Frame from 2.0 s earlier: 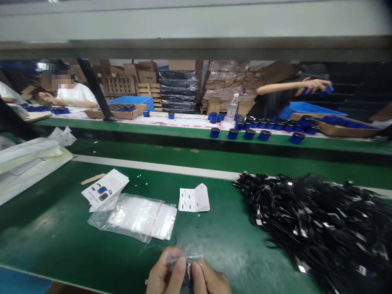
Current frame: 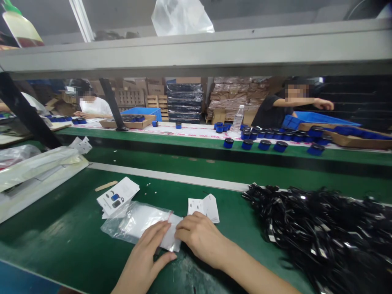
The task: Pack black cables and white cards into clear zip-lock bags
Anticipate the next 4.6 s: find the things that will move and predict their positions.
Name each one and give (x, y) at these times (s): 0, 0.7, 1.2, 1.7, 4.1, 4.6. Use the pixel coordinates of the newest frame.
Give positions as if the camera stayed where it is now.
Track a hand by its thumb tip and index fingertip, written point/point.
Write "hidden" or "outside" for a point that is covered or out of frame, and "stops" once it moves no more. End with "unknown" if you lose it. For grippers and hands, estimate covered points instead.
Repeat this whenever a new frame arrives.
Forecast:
clear zip-lock bag: (171, 233) (205, 269) (218, 279) (222, 279) (213, 256) (217, 280)
left hand: (171, 249)/(172, 226) (200, 255)/(201, 259) (216, 276)/(211, 240) (215, 273)/(207, 238) (204, 258)/(203, 277) outside/(220, 256)
right hand: (180, 238)/(180, 240) (217, 265)/(211, 254) (235, 264)/(233, 279) (245, 271)/(240, 271) (229, 272)/(225, 285) (226, 269)/(220, 269)

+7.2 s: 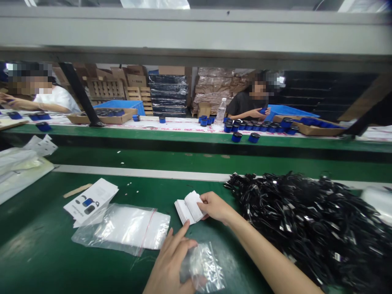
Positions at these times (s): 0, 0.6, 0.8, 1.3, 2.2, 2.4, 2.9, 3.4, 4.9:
stack of white folded cards: (190, 210) (192, 208) (191, 208) (191, 208) (197, 209) (193, 207) (195, 195) (192, 205) (196, 203)
white card with product picture: hidden hidden hidden hidden hidden hidden hidden (193, 198) (218, 229)
left hand: (205, 276)/(196, 251) (203, 270)/(195, 246) (203, 270)/(194, 247) (196, 275)/(187, 247) (197, 282)/(191, 254) (194, 282)/(188, 254) (197, 281)/(190, 255) (198, 279)/(191, 255) (206, 276)/(194, 246)
right hand: (192, 204)/(197, 210) (196, 198)/(201, 207) (201, 201)/(207, 206) (193, 218)/(192, 204) (209, 200)/(199, 192) (201, 218)/(194, 197) (191, 196)/(197, 201) (189, 190)/(194, 203) (221, 225)/(221, 233)

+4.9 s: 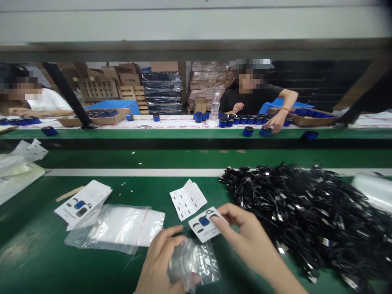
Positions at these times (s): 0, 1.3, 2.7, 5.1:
clear zip-lock bag: (195, 263) (198, 265) (187, 243) (205, 254)
white card with product picture: (208, 224) (202, 259) (198, 250) (204, 262)
left hand: (198, 270)/(187, 242) (185, 253)/(192, 241) (184, 244)/(186, 254) unknown
right hand: (210, 220)/(211, 227) (201, 253)/(212, 263) (197, 248)/(198, 262) (213, 261)/(210, 257)

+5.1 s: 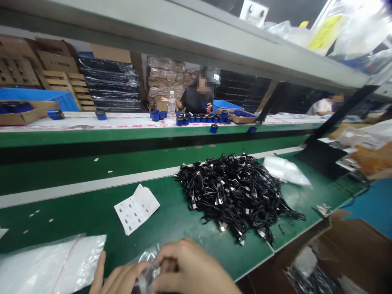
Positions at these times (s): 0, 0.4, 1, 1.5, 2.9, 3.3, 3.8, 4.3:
clear zip-lock bag: (149, 270) (146, 272) (147, 279) (143, 273) outside outside outside outside
white card with product picture: (147, 280) (135, 279) (140, 284) hidden outside outside outside outside
coiled black cable: hidden (222, 202) (156, 276) (133, 291) (132, 291) outside outside outside
right hand: (158, 273)/(155, 271) (218, 195)/(220, 197) (160, 271)/(164, 271) (138, 288)/(132, 286) (148, 272)/(147, 257) (144, 273)/(140, 283) (147, 270)/(147, 283) (144, 272)/(143, 287)

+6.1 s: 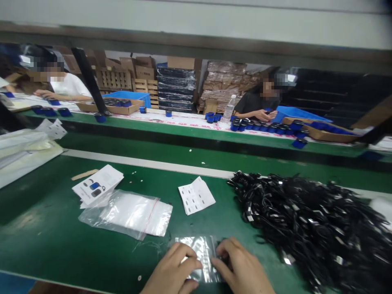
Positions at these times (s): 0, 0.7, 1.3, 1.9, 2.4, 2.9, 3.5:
clear zip-lock bag: (198, 257) (195, 242) (196, 241) (180, 239) (178, 245) (186, 242) (191, 246)
left hand: (187, 279)/(199, 271) (203, 264)/(201, 259) (199, 256)/(193, 279) (181, 259)/(181, 274) (194, 257)/(191, 278) (186, 264)/(187, 278) (193, 271)/(202, 267)
right hand: (219, 256)/(219, 257) (206, 269)/(205, 276) (195, 273)/(205, 279) (216, 248)/(213, 264) (206, 259)/(200, 269) (208, 253)/(200, 243) (207, 258)/(201, 254)

